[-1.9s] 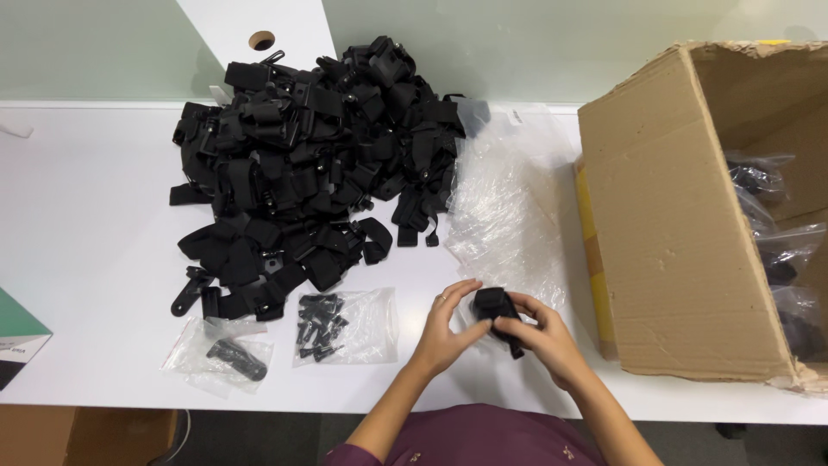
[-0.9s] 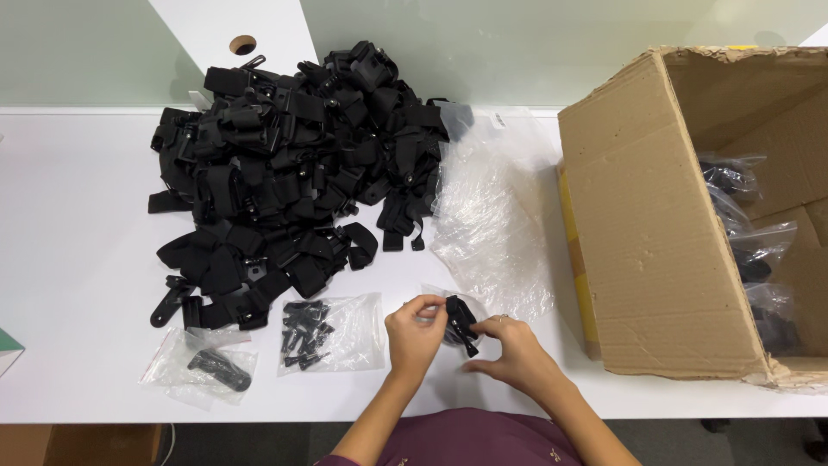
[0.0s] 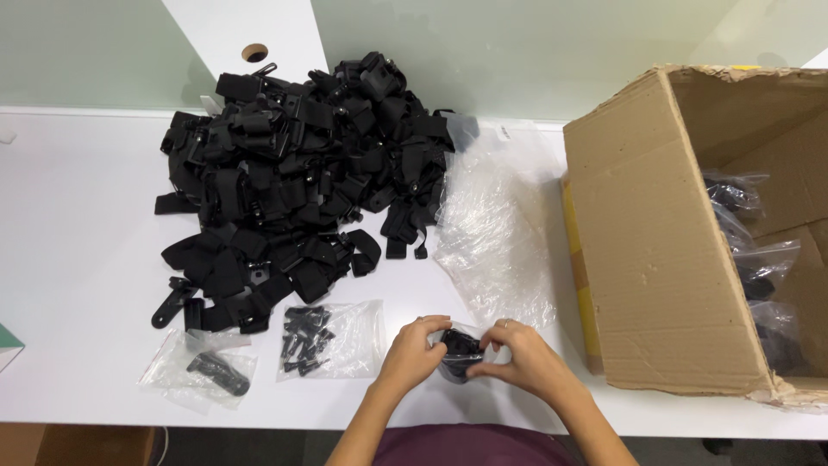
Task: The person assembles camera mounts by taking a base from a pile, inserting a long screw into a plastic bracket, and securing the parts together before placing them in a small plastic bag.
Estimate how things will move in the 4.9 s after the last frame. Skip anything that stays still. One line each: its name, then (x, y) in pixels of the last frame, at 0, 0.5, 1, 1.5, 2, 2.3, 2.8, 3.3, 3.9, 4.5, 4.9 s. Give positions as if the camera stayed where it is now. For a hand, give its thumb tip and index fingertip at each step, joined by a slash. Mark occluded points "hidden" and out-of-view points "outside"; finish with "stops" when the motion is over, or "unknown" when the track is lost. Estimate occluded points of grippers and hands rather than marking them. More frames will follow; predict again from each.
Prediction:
black strap mount with screw: (459, 352) (453, 334) (452, 339) (453, 336) (446, 324) (446, 311) (444, 333) (444, 333) (446, 336) stops
small clear zip bag: (459, 351) (455, 338) (454, 342) (452, 340) (449, 324) (448, 315) (444, 332) stops
left hand: (436, 348)/(447, 328) (435, 336)/(443, 317) (423, 331)/(428, 321) (421, 331)/(417, 330) (402, 320)/(407, 322) (408, 323)/(408, 323) (409, 323)/(397, 328) (415, 329)/(412, 322) (415, 325)/(411, 324) (425, 326)/(419, 327) (435, 326)/(433, 323)
right hand: (471, 374)/(485, 348) (477, 356)/(488, 346) (482, 335)/(487, 329) (485, 329)/(480, 322) (496, 312)/(496, 302) (490, 321)/(498, 316) (483, 326)/(490, 323) (471, 327)/(474, 323) (471, 326)/(476, 324) (467, 322)/(470, 319) (470, 325)/(471, 317)

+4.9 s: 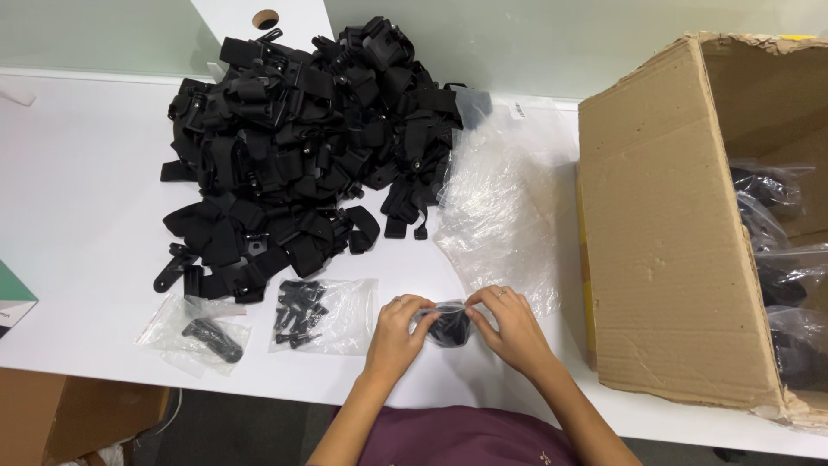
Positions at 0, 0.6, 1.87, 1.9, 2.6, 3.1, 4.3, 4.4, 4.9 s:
black strap mount with screw: (449, 328) (449, 333) (456, 332) (456, 331) (454, 330) (456, 339) (613, 319) (643, 321) (791, 168)
small clear zip bag: (448, 324) (448, 326) (454, 326) (455, 326) (454, 325) (453, 334) (634, 302) (660, 296) (805, 146)
left hand: (433, 313)/(432, 310) (441, 321)/(438, 317) (449, 318)/(443, 317) (449, 318)/(442, 316) (444, 318)/(439, 310) (433, 312)/(410, 302) (567, 285)/(581, 280) (565, 256)/(589, 258) (631, 249)/(605, 207)
right hand: (470, 315)/(471, 307) (461, 321)/(466, 317) (461, 321)/(461, 314) (461, 321)/(461, 315) (464, 321)/(481, 315) (456, 331)/(478, 342) (658, 355)/(677, 290) (706, 343)/(697, 281) outside

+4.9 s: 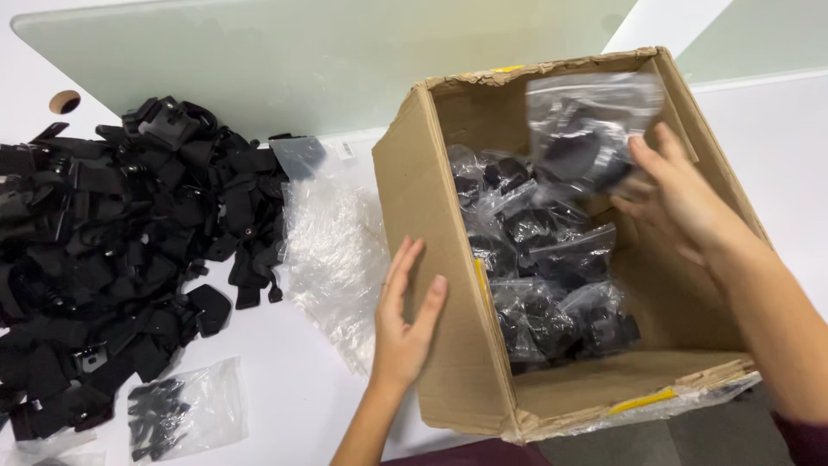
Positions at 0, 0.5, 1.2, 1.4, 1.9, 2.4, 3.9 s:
black strap mount with screw: (585, 155) (518, 187) (518, 187) (518, 187) (518, 187) (518, 187) hidden
small clear zip bag: (590, 133) (517, 177) (517, 177) (517, 177) (517, 177) (517, 177) hidden
small clear zip bag: hidden hidden hidden hidden (394, 309) (385, 324) (289, 386)
left hand: (442, 279)/(420, 239) (363, 305)/(341, 277) (303, 377)/(266, 354) (299, 382)/(267, 353) (306, 388)/(273, 357) (288, 374)/(256, 354) (289, 370)/(288, 361)
right hand: (635, 140)/(654, 127) (611, 197)/(572, 183) (365, 390)/(370, 347) (388, 380)/(391, 341) (374, 357)/(377, 327) (403, 334)/(410, 327) (326, 381)/(336, 379)

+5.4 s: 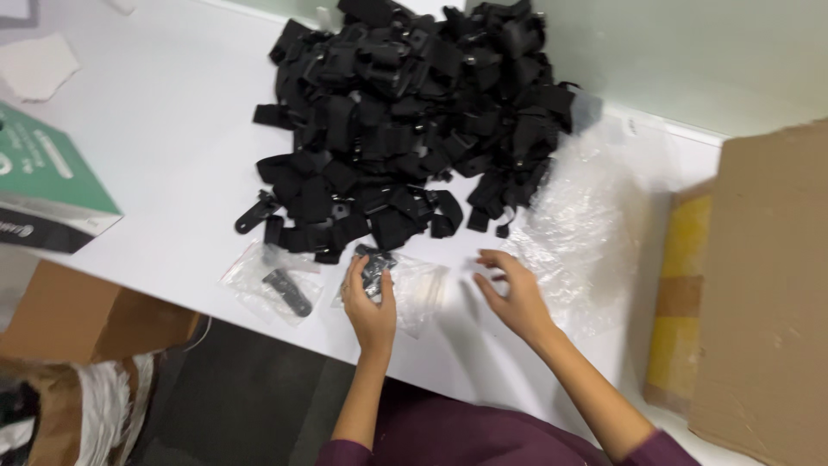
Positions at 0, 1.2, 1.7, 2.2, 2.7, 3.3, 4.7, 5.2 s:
black strap mount: (396, 220) (476, 306) (401, 347) (379, 347) (365, 347) (364, 347) stops
clear bag of black screws: (395, 287) (395, 287) (395, 287) (387, 283) (383, 280) (384, 279) (373, 285) (365, 286)
bunch of black thumb screws: hidden hidden hidden hidden hidden (395, 287) (421, 304) (428, 284)
left hand: (387, 273)/(369, 258) (479, 290)/(471, 288) (405, 321)/(392, 299) (393, 329)/(345, 291) (389, 332)/(338, 280) (385, 322)/(336, 279) (376, 316)/(321, 284) (368, 321)/(311, 289)
right hand: (476, 278)/(480, 252) (492, 282)/(479, 277) (449, 316)/(435, 301) (427, 301)/(403, 294) (409, 309)/(385, 283) (393, 299)/(389, 281) (428, 330)/(417, 312) (428, 307)/(423, 289)

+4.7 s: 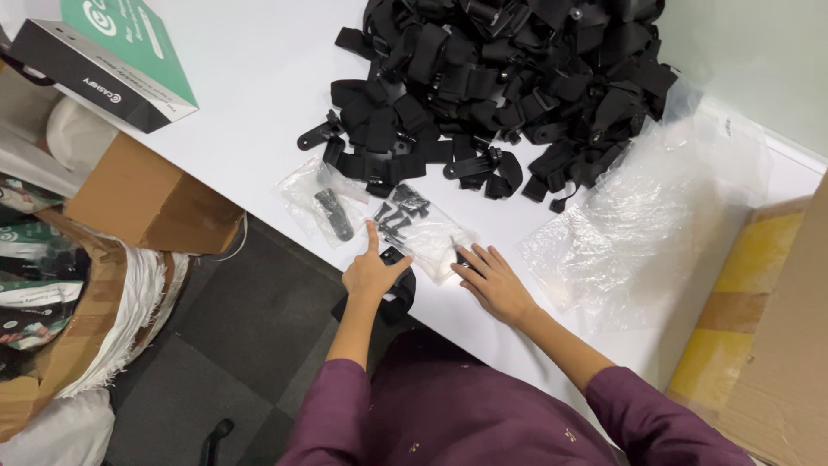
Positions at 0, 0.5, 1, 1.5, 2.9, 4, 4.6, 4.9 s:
black strap mount: (393, 285) (390, 284) (388, 274) (449, 268) (588, 299) (582, 297) (595, 304) (596, 303)
bunch of black thumb screws: (462, 256) (472, 239) (476, 251) stops
long black thumb screw: hidden hidden (487, 245) (490, 243) (646, 290) (642, 287) (668, 293) (666, 294)
left hand: (412, 261)/(366, 219) (403, 264)/(355, 222) (387, 253)/(370, 248) (449, 259)/(447, 240) (607, 298)/(619, 269) (601, 296)/(613, 268) (602, 301)/(624, 272) (608, 302)/(628, 271)
right hand: (461, 285)/(454, 265) (466, 263)/(464, 245) (506, 259)/(510, 237) (496, 254)/(500, 249) (644, 303)/(654, 287) (640, 301)/(652, 285) (661, 306)/(677, 295) (660, 309)/(675, 296)

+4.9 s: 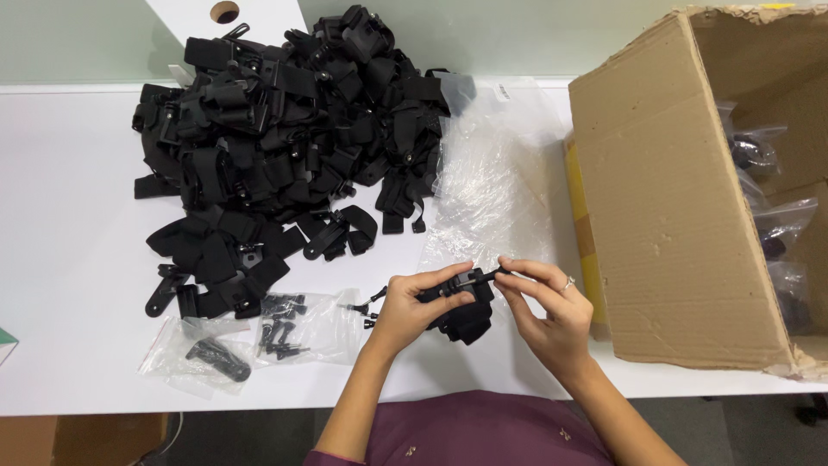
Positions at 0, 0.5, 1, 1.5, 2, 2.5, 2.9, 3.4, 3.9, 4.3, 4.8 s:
long black thumb screw: (492, 274) (493, 274) (500, 299) (499, 281) (501, 289) stops
left hand: (470, 299)/(471, 264) (474, 300)/(475, 266) (477, 305)/(483, 275) (481, 292)/(477, 269) (480, 299)/(478, 278) stops
right hand: (501, 285)/(500, 271) (500, 286)/(501, 271) (508, 273)/(504, 306) (512, 293)/(503, 270) (528, 277)/(504, 287) (526, 266)/(510, 310) (514, 281)/(495, 288) (518, 279)/(516, 322) (520, 277)/(508, 314) (524, 277)/(501, 303) (517, 280)/(511, 302)

